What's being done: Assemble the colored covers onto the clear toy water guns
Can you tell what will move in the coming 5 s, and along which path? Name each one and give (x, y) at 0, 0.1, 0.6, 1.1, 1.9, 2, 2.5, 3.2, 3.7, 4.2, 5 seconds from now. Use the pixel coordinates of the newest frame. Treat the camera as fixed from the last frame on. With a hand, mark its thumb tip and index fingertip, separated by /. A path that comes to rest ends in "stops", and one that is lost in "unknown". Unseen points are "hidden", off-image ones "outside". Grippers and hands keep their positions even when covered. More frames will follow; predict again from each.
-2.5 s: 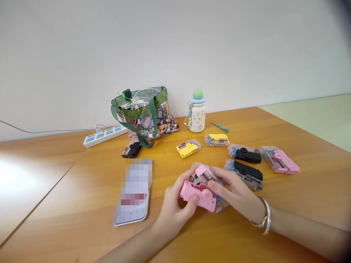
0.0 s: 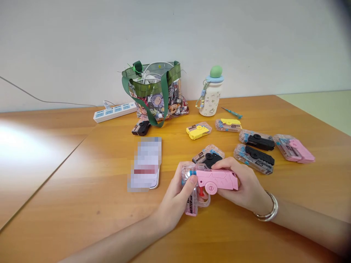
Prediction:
pink water gun cover: (217, 180) (219, 182) (222, 186) (216, 183) (220, 182) (220, 182) (221, 178) (217, 185) (239, 154) (222, 163) (203, 160)
clear water gun body with pink cap: (194, 188) (195, 188) (194, 186) (193, 187) (197, 187) (197, 187) (199, 188) (199, 191) (197, 187) (197, 194) (197, 200)
left hand: (197, 172)/(199, 174) (198, 175)/(199, 175) (204, 182)/(200, 176) (201, 177)/(198, 176) (203, 179)/(200, 172) (202, 178)/(201, 172) (208, 183)/(202, 170) (209, 191)/(203, 173) (203, 183)/(197, 168) (199, 190)/(204, 172) (204, 172)/(207, 177)
right hand: (212, 182)/(213, 173) (210, 185)/(210, 173) (208, 190)/(204, 175) (214, 181)/(209, 173) (207, 187)/(207, 176) (207, 187)/(204, 178) (211, 182)/(210, 171) (228, 180)/(215, 182) (234, 153)/(233, 147) (219, 164)/(220, 157) (210, 173)/(213, 165)

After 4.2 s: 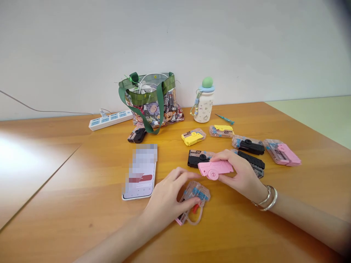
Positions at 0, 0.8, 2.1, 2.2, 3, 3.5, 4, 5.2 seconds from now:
pink water gun cover: (216, 169) (197, 166) (188, 168) (187, 168) (187, 168) (192, 166) (205, 189) (192, 184)
clear water gun body with pink cap: (192, 202) (194, 215) stops
left hand: (194, 197)/(198, 179) (198, 178)/(201, 184) (188, 173)/(188, 188) (187, 173)/(187, 189) (185, 173)/(184, 190) (194, 176)/(198, 183) (198, 187)/(208, 187) (194, 179)/(188, 194)
right hand: (213, 170)/(213, 163) (204, 179)/(206, 172) (195, 175)/(195, 170) (194, 176)/(195, 171) (195, 172)/(191, 171) (218, 181)/(218, 185) (210, 182)/(199, 176) (202, 178)/(201, 177)

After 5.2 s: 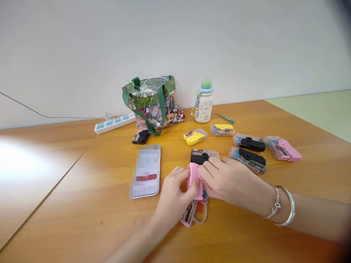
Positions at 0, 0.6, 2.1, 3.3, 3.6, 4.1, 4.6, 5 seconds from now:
pink water gun cover: (195, 180) (192, 180) (195, 176) (203, 183) (203, 185) (208, 177) (207, 169) (200, 164)
small pink round cap: hidden hidden (216, 176) (211, 184) (211, 187) (212, 185) hidden hidden
left hand: (197, 176)/(192, 190) (192, 174)/(192, 190) (198, 175)/(199, 187) (206, 186)/(203, 196) (208, 188)/(203, 202) (201, 183)/(213, 178) (209, 183)/(213, 183) (197, 173)/(202, 179)
right hand: (204, 175)/(204, 174) (201, 174)/(199, 172) (220, 174)/(216, 175) (211, 184)/(216, 189) (210, 187)/(221, 196) (218, 183)/(214, 185) (224, 182)/(213, 185) (218, 185)/(218, 185)

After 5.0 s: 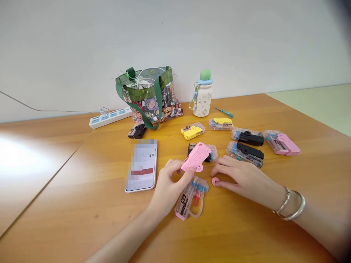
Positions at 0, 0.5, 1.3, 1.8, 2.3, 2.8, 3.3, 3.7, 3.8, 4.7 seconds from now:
pink water gun cover: (196, 158) (206, 169) (204, 169) (203, 170) (204, 171) (205, 170) (226, 146) (229, 140) (231, 143) (213, 179)
clear water gun body with pink cap: (191, 197) (191, 197) (191, 197) (191, 197) (191, 197) (191, 197) (193, 197) (191, 194) (191, 188) (190, 177)
small pink round cap: (216, 181) (211, 180) (208, 177) (207, 181) (207, 181) (207, 181) (224, 151) (224, 140) (226, 140) (205, 180)
left hand: (193, 167)/(198, 173) (205, 177)/(208, 183) (206, 179)/(203, 191) (204, 182)/(200, 192) (204, 182)/(201, 192) (206, 182)/(200, 192) (196, 183)/(194, 167) (196, 189)/(195, 178) (194, 182)/(194, 170) (189, 164)/(192, 170)
right hand: (214, 179)/(214, 179) (218, 181)/(211, 185) (213, 183)/(207, 182) (207, 181)/(209, 183) (207, 179)/(207, 190) (213, 172)/(210, 166) (234, 142)/(231, 150) (232, 147)/(223, 143) (230, 152)/(221, 143) (210, 189)/(200, 166)

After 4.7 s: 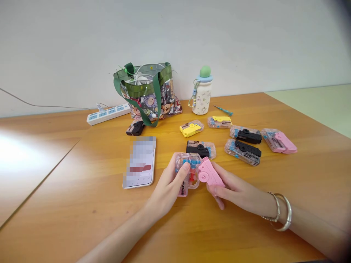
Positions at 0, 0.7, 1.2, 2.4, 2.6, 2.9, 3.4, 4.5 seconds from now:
pink water gun cover: (211, 175) (211, 180) (209, 182) (228, 201) (226, 203) (234, 170) (251, 119) (246, 121)
clear water gun body with pink cap: (188, 172) (186, 175) (190, 178) (217, 189) (216, 187) (224, 156) (256, 115) (249, 118)
yellow water gun cover: (222, 119) (222, 119) (222, 119) (222, 119) (222, 119) (222, 119) (222, 119) (219, 150)
clear water gun body with yellow cap: (217, 123) (217, 123) (217, 123) (217, 123) (217, 123) (217, 123) (217, 123) (205, 152)
small pink round cap: (203, 177) (203, 183) (202, 186) (222, 197) (219, 196) (231, 163) hidden hidden
left hand: (188, 161)/(191, 167) (187, 162)/(187, 172) (192, 166)/(192, 175) (212, 196)/(202, 198) (207, 189)/(199, 196) (204, 182)/(206, 187) (198, 189)/(210, 194) (204, 177)/(202, 162)
right hand: (207, 186)/(198, 163) (206, 193)/(197, 176) (204, 191)/(201, 186) (218, 164)/(216, 166) (218, 171)/(211, 166) (231, 151)/(225, 146) (258, 112)/(259, 114) (209, 162)/(217, 142)

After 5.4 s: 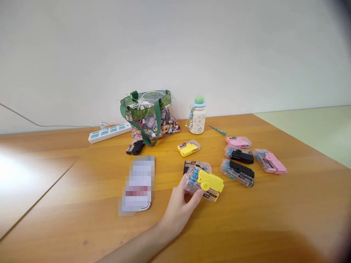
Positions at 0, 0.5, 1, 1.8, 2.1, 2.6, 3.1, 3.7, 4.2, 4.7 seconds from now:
yellow water gun cover: (211, 182) (214, 187) (209, 189) (212, 182) (211, 184) (211, 189) (213, 193) (233, 169) (226, 173) (214, 197)
clear water gun body with yellow cap: (197, 183) (200, 188) (196, 188) (198, 199) (200, 204) (199, 208) (198, 213) (195, 206) (194, 221) (194, 215)
left hand: (202, 187)/(202, 180) (205, 193)/(204, 186) (197, 184)/(199, 177) (199, 186)/(201, 177) (200, 190)/(199, 185) (203, 195)/(202, 183) (202, 210)/(202, 188) (198, 203)/(198, 182) (199, 212)/(205, 201) (203, 201)/(201, 193)

